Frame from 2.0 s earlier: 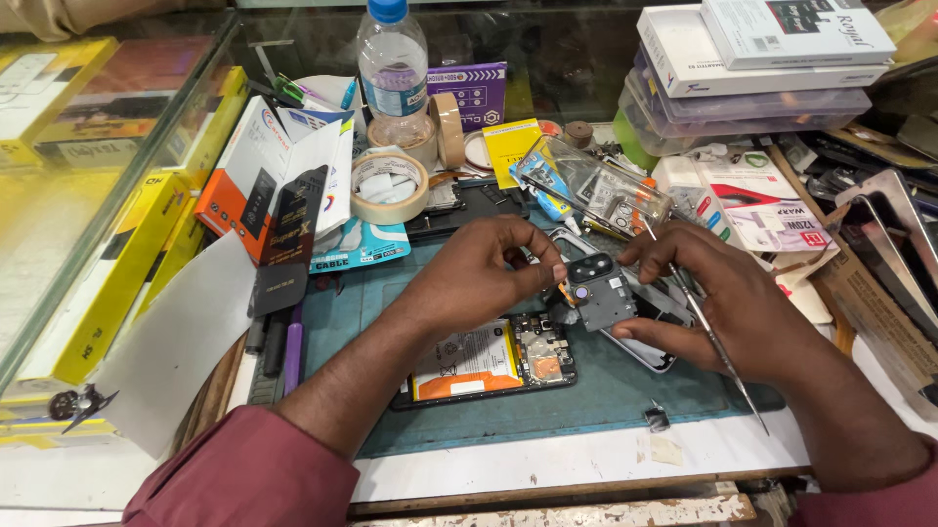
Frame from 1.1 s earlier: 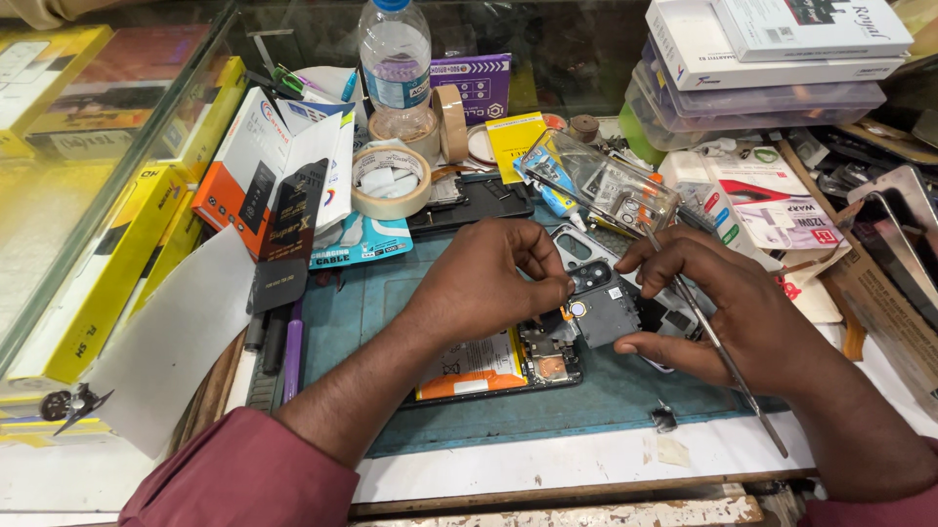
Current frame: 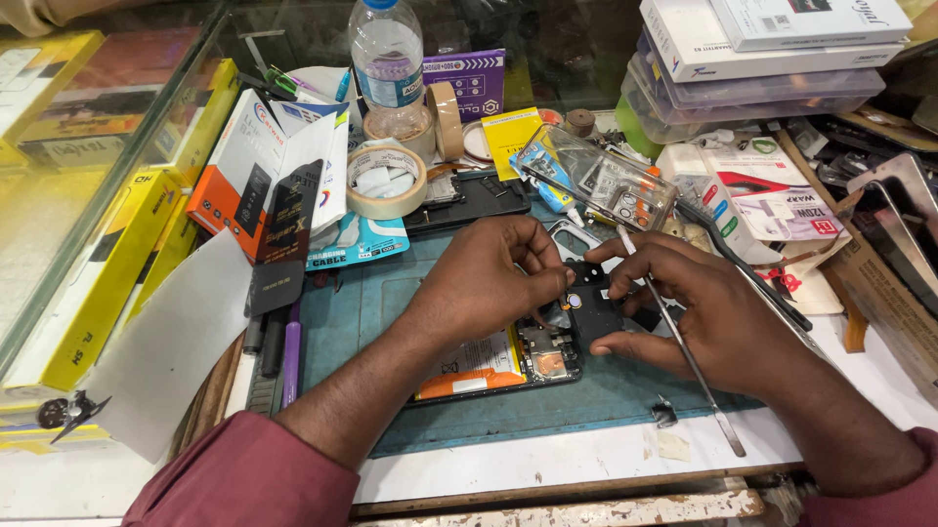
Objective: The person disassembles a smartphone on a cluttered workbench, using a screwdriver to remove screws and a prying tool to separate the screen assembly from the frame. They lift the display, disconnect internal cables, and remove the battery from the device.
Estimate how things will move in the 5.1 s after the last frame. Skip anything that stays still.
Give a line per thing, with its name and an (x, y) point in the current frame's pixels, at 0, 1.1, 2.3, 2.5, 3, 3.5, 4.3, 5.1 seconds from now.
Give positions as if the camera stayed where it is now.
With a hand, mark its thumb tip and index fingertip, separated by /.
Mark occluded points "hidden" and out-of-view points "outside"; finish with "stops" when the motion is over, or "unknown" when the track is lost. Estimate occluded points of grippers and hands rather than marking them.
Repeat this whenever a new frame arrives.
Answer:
opened smartphone with orange and white battery: (491, 359) (491, 359) (481, 356) (484, 356) (483, 358) (485, 364) (484, 366) (522, 244)
black motherboard cover plate: (592, 302) (596, 276) (585, 273) (585, 273) (585, 273) (585, 273) (585, 273) hidden
thin metal prying tool: (679, 338) (670, 314) (700, 297) (685, 249) (664, 202) (729, 276) (764, 300) hidden
left hand: (564, 285)/(549, 278) (544, 289)/(524, 270) (484, 422)/(479, 312) (482, 417)/(482, 311) (490, 425)/(486, 317) (524, 373)/(492, 328) (514, 337)/(498, 328) (502, 215)/(496, 216)
right hand: (603, 355)/(623, 298) (598, 322)/(631, 267) (649, 226)/(637, 223) (668, 228)/(651, 214) (660, 250)/(680, 264) (718, 301)/(689, 235) (732, 312)/(718, 284) (517, 314)/(563, 221)

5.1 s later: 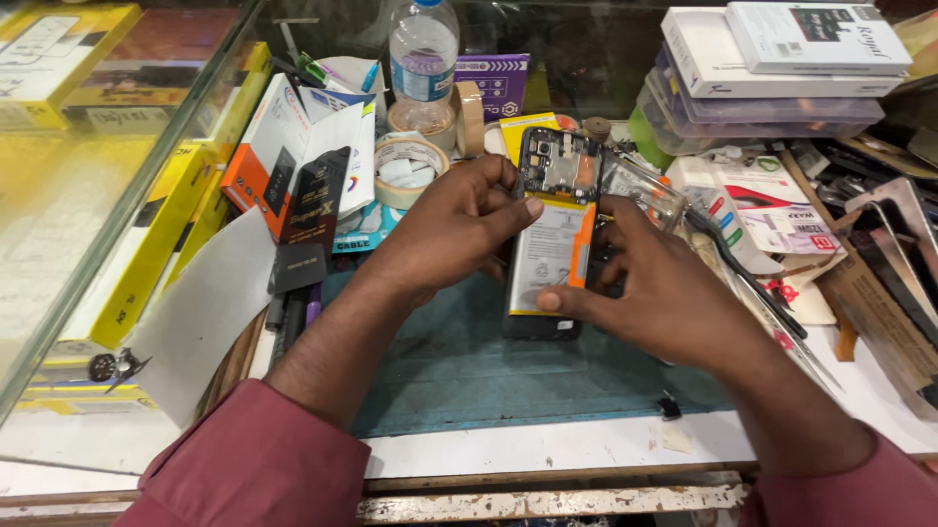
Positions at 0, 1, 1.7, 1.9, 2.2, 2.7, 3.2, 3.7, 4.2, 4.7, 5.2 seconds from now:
opened smartphone with orange and white battery: (553, 234) (557, 248) (563, 249) (567, 254) (566, 254) (565, 258) (566, 254) (570, 254) (565, 256) (567, 256) (562, 262)
left hand: (539, 204)/(531, 205) (569, 284)/(558, 189) (586, 285)/(541, 201) (590, 294)/(538, 208) (589, 296)/(529, 213) (589, 294)/(526, 213) (591, 297)/(521, 212) (585, 297)/(520, 212) (588, 297)/(519, 210) (585, 302)/(518, 218) (591, 303)/(529, 217)
right hand: (545, 300)/(591, 216) (576, 299)/(549, 252) (613, 258)/(584, 279) (613, 267)/(596, 289) (611, 269)/(597, 291) (611, 272)/(596, 287) (609, 275)/(598, 286) (608, 276)/(600, 289) (606, 273)/(596, 283) (606, 278)/(598, 288) (604, 282)/(596, 290)

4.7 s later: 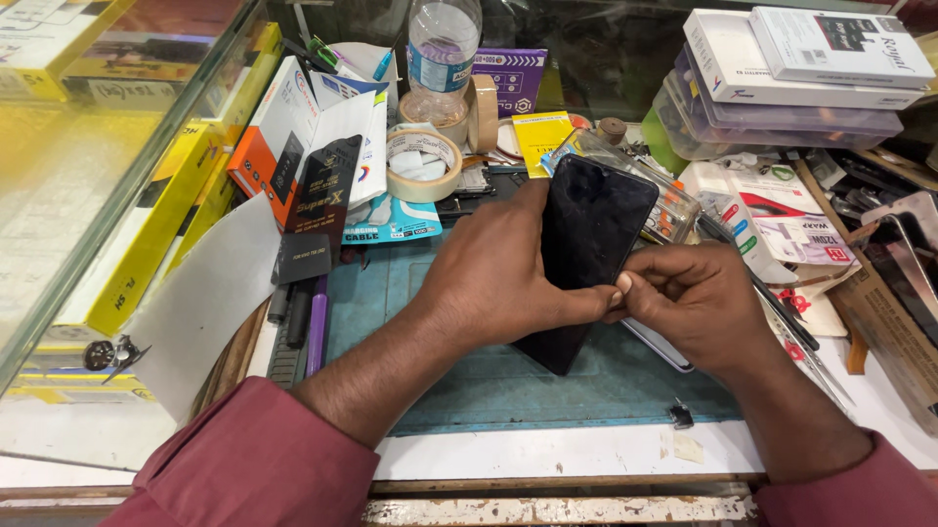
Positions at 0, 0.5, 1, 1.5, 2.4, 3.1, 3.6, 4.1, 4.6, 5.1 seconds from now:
opened smartphone with orange and white battery: (585, 261) (581, 267) (587, 260) (591, 249) (585, 248) (583, 247) (584, 249) (573, 273) (547, 245) (556, 262)
left hand: (607, 309)/(538, 220) (615, 310)/(550, 219) (614, 302)/(546, 197) (603, 300)/(538, 152) (607, 291)/(539, 162) (566, 236)/(565, 175) (564, 216)/(561, 181) (608, 282)/(571, 221) (542, 173)/(577, 162) (541, 188)/(631, 165)
right hand: (623, 285)/(614, 294) (622, 288)/(612, 297) (625, 285)/(609, 248) (618, 281)/(599, 238) (623, 269)/(600, 226) (625, 248)/(598, 218) (624, 251)/(597, 221) (621, 292)/(603, 241) (611, 288)/(611, 288) (580, 312)/(592, 283)

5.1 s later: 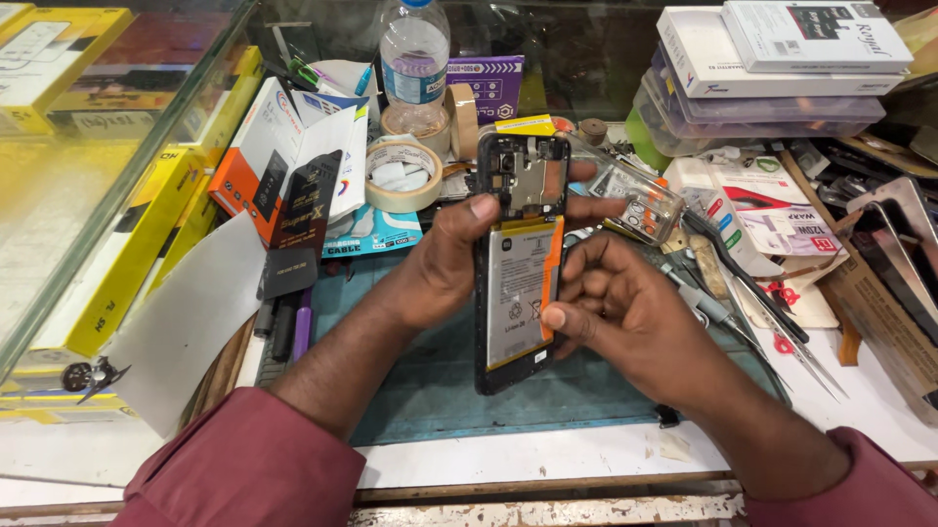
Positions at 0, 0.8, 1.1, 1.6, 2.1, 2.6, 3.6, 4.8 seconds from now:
opened smartphone with orange and white battery: (522, 263) (515, 327) (512, 349) (508, 379) (513, 394) (540, 372) (565, 370) (535, 373)
white phone back cover: (614, 321) (614, 321) (614, 321) (581, 289) (553, 270) (542, 268) stops
black motherboard cover plate: hidden (590, 273) (590, 273) (566, 282) (521, 271) stops
left hand: (489, 193)/(589, 165) (502, 247)/(522, 241) (496, 272)/(524, 259) (483, 310)/(474, 311) (497, 321)/(481, 322) (513, 303)/(499, 308) (507, 339)/(509, 322) (467, 361)/(438, 333)
right hand: (552, 312)/(564, 283) (579, 333)/(552, 301) (616, 304)/(656, 253) (588, 340)/(604, 259) (562, 309)/(555, 233) (572, 325)/(569, 302) (593, 396)/(560, 319) (503, 350)/(504, 338)

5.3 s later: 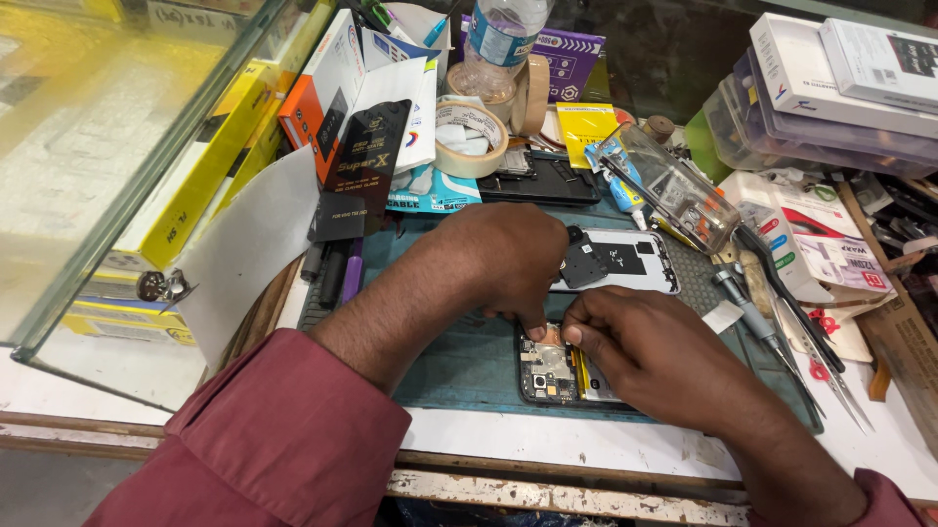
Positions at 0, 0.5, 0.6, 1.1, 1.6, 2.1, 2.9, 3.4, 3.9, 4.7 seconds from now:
opened smartphone with orange and white battery: (601, 367) (600, 368) (603, 368) (610, 370) (616, 370) (631, 375) (639, 372) stops
small brush with worn beige handle: (758, 283) (758, 283) (758, 283) (758, 283) (758, 283) (758, 283) (758, 283) (758, 283) (764, 280) (850, 229)
left hand: (531, 343)/(503, 312) (533, 343)/(501, 314) (532, 344)/(501, 316) (532, 344)/(508, 316) (533, 342)/(519, 313) (572, 361)/(574, 325) (601, 378)/(614, 327) (603, 403)/(607, 330) (593, 410)/(601, 325) (586, 413)/(608, 310)
right hand: (570, 336)/(570, 328) (572, 331)/(575, 325) (574, 328)/(577, 322) (575, 349)/(571, 328) (653, 305)/(642, 295) (773, 304)/(774, 293) (825, 311)/(828, 313) (838, 320)/(835, 314) (773, 299)/(789, 305) (895, 242)/(861, 219)

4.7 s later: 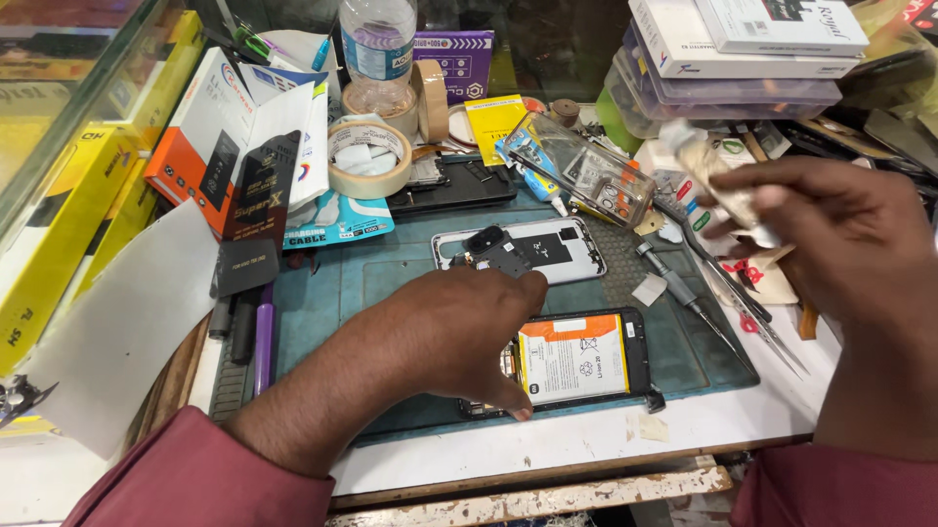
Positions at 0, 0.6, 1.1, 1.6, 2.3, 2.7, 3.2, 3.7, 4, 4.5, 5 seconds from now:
small brush with worn beige handle: (721, 186) (661, 235) (707, 227) (702, 247) hidden hidden hidden (674, 275) stops
left hand: (510, 418)/(519, 309) (519, 396)/(509, 328) (520, 366)/(512, 332) (528, 339)/(512, 338) (521, 339)/(518, 325) (518, 340)/(514, 333) (522, 341)/(524, 329) (520, 341)/(514, 329) (525, 328)/(522, 331) (532, 323)/(529, 321) (527, 319)/(524, 312)
right hand: (757, 193)/(727, 176) (651, 255)/(654, 228) (698, 220)/(680, 218) (691, 224)/(723, 245) (601, 355)/(573, 325) (584, 355)/(583, 334) (578, 351)/(589, 336) (593, 347)/(579, 332) (594, 348)/(591, 337) (571, 342)/(583, 312) (569, 330)/(573, 313)

